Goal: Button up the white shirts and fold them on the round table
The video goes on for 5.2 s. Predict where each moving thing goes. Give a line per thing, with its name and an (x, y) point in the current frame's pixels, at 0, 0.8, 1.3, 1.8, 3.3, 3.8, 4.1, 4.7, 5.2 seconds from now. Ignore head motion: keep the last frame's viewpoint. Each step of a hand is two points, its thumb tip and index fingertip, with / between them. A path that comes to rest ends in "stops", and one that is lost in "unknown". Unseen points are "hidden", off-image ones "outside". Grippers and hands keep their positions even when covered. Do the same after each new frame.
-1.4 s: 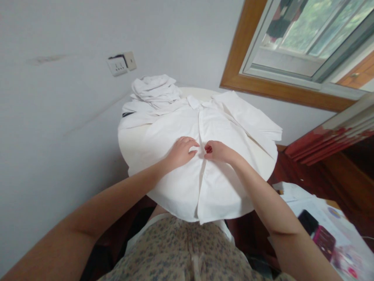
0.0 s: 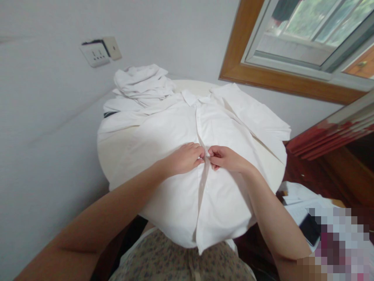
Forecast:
left hand: (202, 160)/(202, 160) (202, 157)/(197, 161) (202, 154)/(196, 160) (203, 154)/(195, 161) (199, 155)/(197, 159) (197, 157)/(197, 160) (200, 159)/(197, 160) (200, 158)/(197, 159) (199, 158)/(194, 159)
right hand: (209, 162)/(211, 159) (209, 163)/(210, 160) (206, 161)/(208, 159) (204, 161)/(205, 160) (204, 157)/(203, 157) (203, 158)/(202, 159) (203, 158)/(199, 160) (202, 155)/(207, 162) (201, 154)/(205, 162)

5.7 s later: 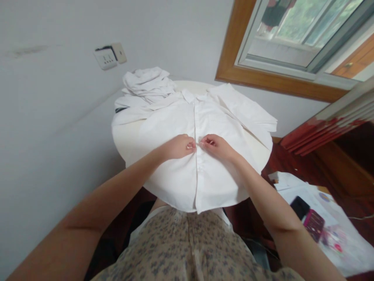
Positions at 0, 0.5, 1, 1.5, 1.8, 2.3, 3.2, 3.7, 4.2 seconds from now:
left hand: (195, 150)/(194, 150) (192, 172)/(197, 166) (193, 174)/(198, 167) (199, 174)/(200, 168) (202, 171)/(200, 169) (201, 168)/(198, 168) (198, 167)/(198, 171) stops
right hand: (202, 144)/(201, 147) (196, 174)/(201, 167) (199, 174)/(202, 166) (207, 173)/(206, 173) (210, 173)/(209, 173) (208, 174)/(207, 171) (206, 173)/(204, 170) (207, 173)/(203, 169) (209, 171)/(200, 170)

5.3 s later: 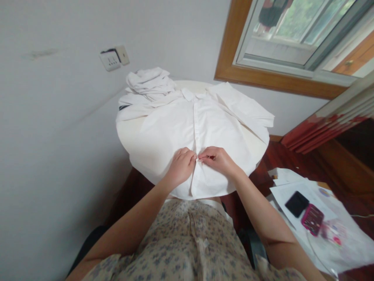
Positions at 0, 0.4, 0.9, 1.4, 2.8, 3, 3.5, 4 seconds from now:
white button-up shirt: (194, 142) (194, 142) (194, 143) (193, 142) (193, 143) (193, 143) (194, 145) (194, 151)
left hand: (194, 157)/(195, 161) (198, 160)/(195, 163) (197, 158)/(194, 163) (194, 156)/(194, 162) (197, 164)/(193, 164) (193, 159)/(193, 156) (188, 164)/(188, 149) (190, 144)/(191, 134)
right hand: (202, 159)/(197, 160) (201, 160)/(196, 161) (201, 161)/(202, 159) (199, 157)/(199, 162) (205, 153)/(202, 159) (208, 158)/(206, 149) (208, 168)/(209, 152) (201, 146)/(202, 134)

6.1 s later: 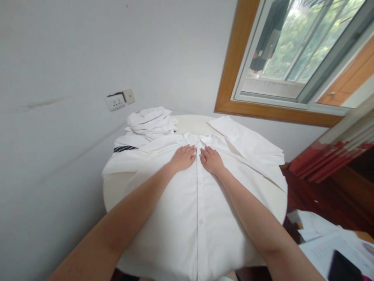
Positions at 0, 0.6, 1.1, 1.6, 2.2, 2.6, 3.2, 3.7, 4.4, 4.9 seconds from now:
left hand: (194, 156)/(197, 149) (194, 155)/(198, 149) (194, 155)/(198, 147) (199, 158)/(201, 152) (201, 160)/(200, 151) (201, 160)/(200, 152) (201, 160)/(201, 152) (201, 160)/(200, 151) (198, 158)/(197, 153) (160, 137)/(157, 137)
right hand: (201, 156)/(201, 149) (200, 156)/(199, 149) (200, 156)/(198, 149) (208, 153)/(206, 149) (207, 150)/(210, 149) (210, 147)/(213, 142) (200, 146)/(203, 140) (199, 148)/(201, 141) (193, 147)/(189, 144) (192, 150)/(189, 145)

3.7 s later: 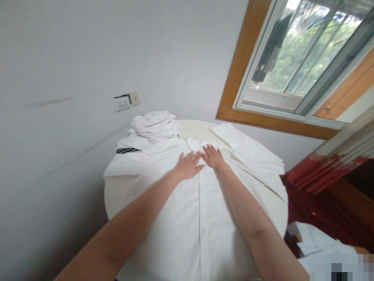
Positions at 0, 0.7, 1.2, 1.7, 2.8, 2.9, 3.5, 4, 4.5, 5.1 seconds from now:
white button-up shirt: (200, 206) (199, 206) (196, 206) (194, 205) (195, 205) (195, 206) (192, 206) (193, 207) (197, 216) (200, 220)
left hand: (204, 166)/(202, 156) (200, 164)/(199, 159) (165, 141)/(161, 140) (161, 153)/(154, 156) (134, 133)/(129, 132) (126, 136)/(123, 135) (71, 100)/(64, 109) (77, 98)/(58, 103) (214, 165)/(213, 174) (165, 152)/(175, 145)
right hand: (202, 153)/(204, 146) (196, 152)/(192, 149) (194, 155)/(192, 149) (194, 155)/(192, 150) (195, 155)/(192, 149) (194, 155)/(192, 149) (195, 155)/(193, 149) (194, 155)/(193, 149) (198, 151)/(197, 143) (202, 175)/(208, 170)

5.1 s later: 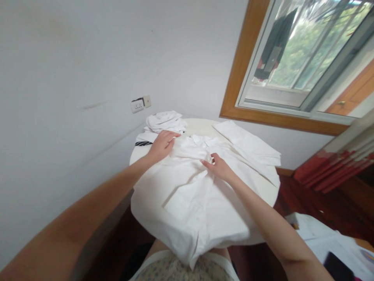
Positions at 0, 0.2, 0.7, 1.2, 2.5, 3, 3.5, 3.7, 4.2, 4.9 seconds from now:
left hand: (173, 142)/(180, 137) (171, 145)/(180, 145) (167, 140)/(168, 140) (174, 129)/(172, 128) (167, 144)/(157, 151) (167, 149)/(158, 151) (165, 136)/(163, 143) (168, 130)/(165, 137) (170, 127)/(166, 135) (168, 141)/(163, 148)
right hand: (202, 161)/(208, 158) (208, 164)/(210, 159) (219, 167)/(223, 173) (229, 173)/(235, 180) (227, 178)/(232, 188) (229, 179)/(233, 186) (229, 180)/(231, 184) (229, 180)/(231, 184) (230, 180)/(231, 184) (240, 187)/(247, 196)

